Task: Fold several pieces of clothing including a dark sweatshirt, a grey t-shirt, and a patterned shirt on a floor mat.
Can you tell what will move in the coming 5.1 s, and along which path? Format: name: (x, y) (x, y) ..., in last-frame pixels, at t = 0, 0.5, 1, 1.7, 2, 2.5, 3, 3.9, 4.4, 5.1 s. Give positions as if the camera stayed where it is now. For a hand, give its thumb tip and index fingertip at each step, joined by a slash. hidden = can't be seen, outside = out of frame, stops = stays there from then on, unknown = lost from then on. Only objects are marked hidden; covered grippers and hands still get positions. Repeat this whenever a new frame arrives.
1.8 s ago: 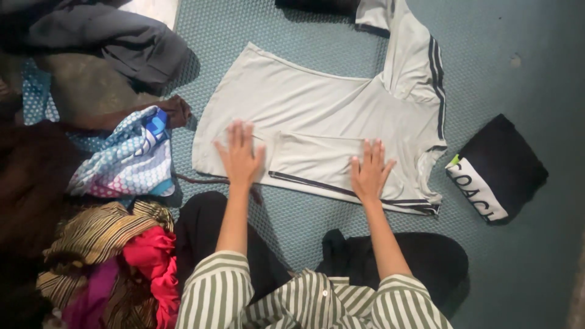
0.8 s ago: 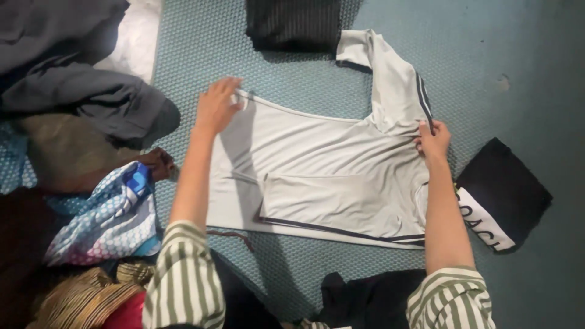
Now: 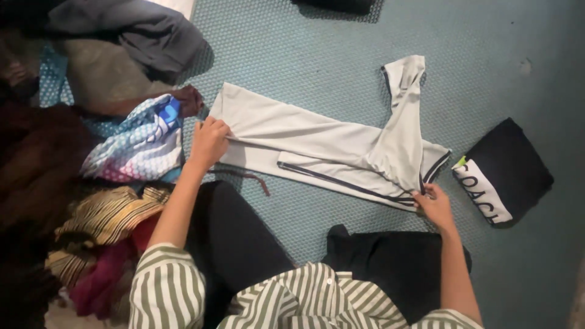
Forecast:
light grey shirt with black stripes: (324, 154) (319, 160) (319, 152) (327, 157) (326, 161) (316, 146) (315, 151) (319, 142) (312, 147) (317, 140)
left hand: (224, 137)/(229, 134) (230, 103)/(225, 98) (295, 166)/(299, 148) (279, 160)/(282, 155) (316, 156)/(312, 144) (314, 147)/(308, 134) (255, 125)/(249, 120) (253, 105)/(248, 94) (220, 84)/(217, 84) (325, 143)/(324, 122)
right hand: (414, 192)/(418, 187) (424, 163)/(430, 159) (381, 142)/(391, 139) (376, 154)/(397, 143) (361, 141)/(360, 141) (398, 175)/(401, 161) (407, 153)/(418, 143) (403, 143)/(412, 132) (426, 144)/(430, 142) (366, 155)/(379, 136)

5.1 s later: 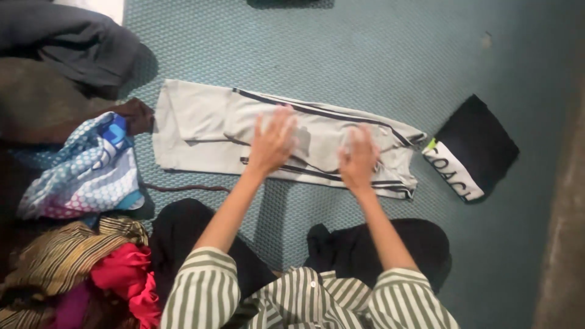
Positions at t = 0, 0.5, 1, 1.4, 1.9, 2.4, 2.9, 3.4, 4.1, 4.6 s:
light grey shirt with black stripes: (288, 137) (289, 142) (287, 139) (290, 147) (271, 148) (294, 158) (307, 158) (310, 154) (315, 161) (307, 158)
left hand: (296, 140)/(293, 117) (275, 143)/(265, 123) (351, 196)/(363, 175) (206, 129)/(164, 125) (166, 138)/(148, 135) (225, 143)/(206, 119) (244, 163)/(225, 143) (253, 169)/(237, 137) (257, 160)/(239, 143) (234, 145)/(225, 147)
right hand: (340, 148)/(352, 127) (412, 131)/(416, 127) (409, 121)/(413, 122) (345, 160)/(355, 140) (280, 172)/(283, 154) (279, 154)/(274, 142) (303, 144)/(314, 128) (303, 147)/(307, 132) (315, 132)/(323, 119) (323, 146)/(348, 135)

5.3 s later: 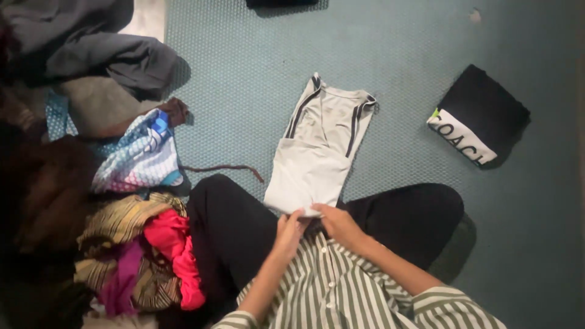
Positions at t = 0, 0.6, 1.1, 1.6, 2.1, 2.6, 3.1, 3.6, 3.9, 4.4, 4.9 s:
light grey shirt with black stripes: (318, 151) (338, 143) (331, 135) (330, 133) (341, 141) (322, 142) (327, 139) (336, 140) (330, 128) (457, 100) (538, 103)
left hand: (293, 211)/(294, 210) (301, 137)/(301, 141) (301, 136)/(293, 137) (326, 146)/(322, 132) (301, 128)/(318, 135) (305, 138)/(286, 129) (298, 126)/(292, 124) (305, 139)/(293, 136) (307, 143)/(286, 139) (396, 104)/(389, 91) (469, 98)/(457, 92)
right hand: (322, 220)/(314, 206) (381, 123)/(366, 122) (362, 144)/(364, 141) (347, 139)/(360, 126) (304, 162)/(314, 132) (344, 153)/(353, 132) (358, 136)/(360, 134) (368, 133)/(372, 132) (339, 146)/(348, 137) (446, 122)/(456, 114) (518, 136)/(534, 134)

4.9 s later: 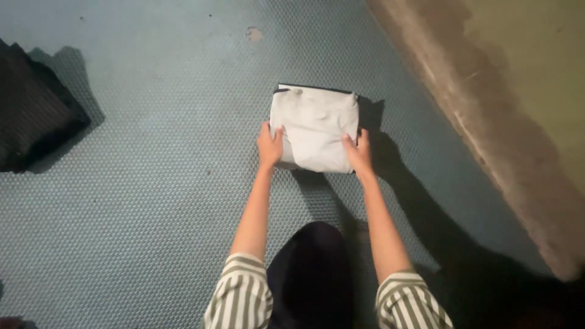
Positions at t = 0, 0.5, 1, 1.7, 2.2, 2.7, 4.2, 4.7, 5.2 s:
light grey shirt with black stripes: (314, 128) (321, 117) (315, 116) (267, 162) stops
left hand: (284, 127)/(274, 125) (288, 128)/(273, 113) (303, 136)/(277, 120) outside outside unknown
right hand: (343, 134)/(354, 124) (358, 128)/(370, 117) (332, 134)/(350, 112) (217, 254)/(211, 232) outside outside outside outside outside

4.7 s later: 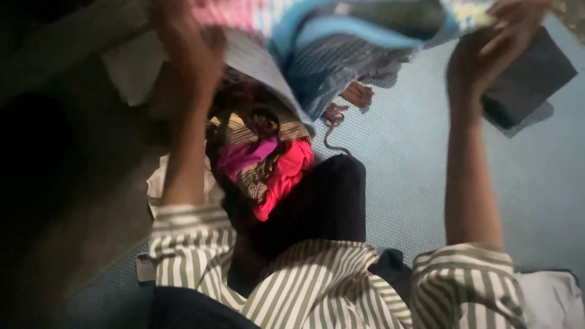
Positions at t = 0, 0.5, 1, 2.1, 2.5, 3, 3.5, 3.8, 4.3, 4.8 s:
blue and white patterned shirt: (329, 46) (299, 99) (327, 123) outside (473, 172) (482, 182) (469, 186) (489, 180) (470, 164) (463, 170)
left hand: (244, 62)/(242, 60) (279, 147)/(282, 138) (372, 150)/(366, 124) (548, 256)/(573, 250) (433, 237)/(445, 225) (373, 170)/(374, 170) (351, 154)/(355, 152) (402, 127)/(396, 121) (384, 126)/(374, 124) (381, 128)/(369, 127)
right hand: (470, 30)/(477, 18) (328, 163)/(327, 132) (433, 141)/(422, 137) unknown

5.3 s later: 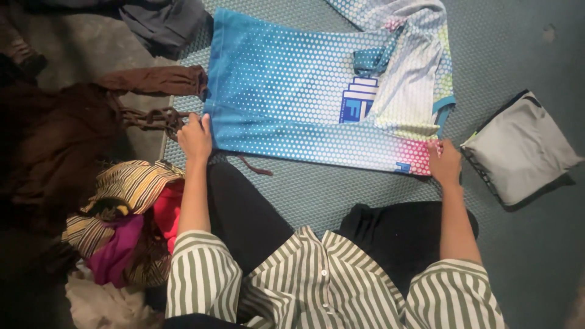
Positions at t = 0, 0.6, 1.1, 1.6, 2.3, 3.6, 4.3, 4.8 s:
blue and white patterned shirt: (324, 96) (316, 112) (321, 118) (319, 119) (315, 110) (307, 121) (315, 122) (320, 121)
left hand: (207, 114)/(198, 120) (283, 145)/(281, 129) (328, 136)/(311, 108) (293, 99)/(291, 96) (255, 138)/(234, 134) (207, 145)/(205, 129) (218, 137)/(212, 127) (225, 136)/(222, 126)
right hand: (429, 142)/(437, 144) (376, 98)/(378, 83) (331, 104)/(338, 95) (411, 133)/(422, 124) (392, 166)/(406, 153) (404, 163)/(410, 160) (396, 156)/(404, 150) (375, 134)/(378, 127)

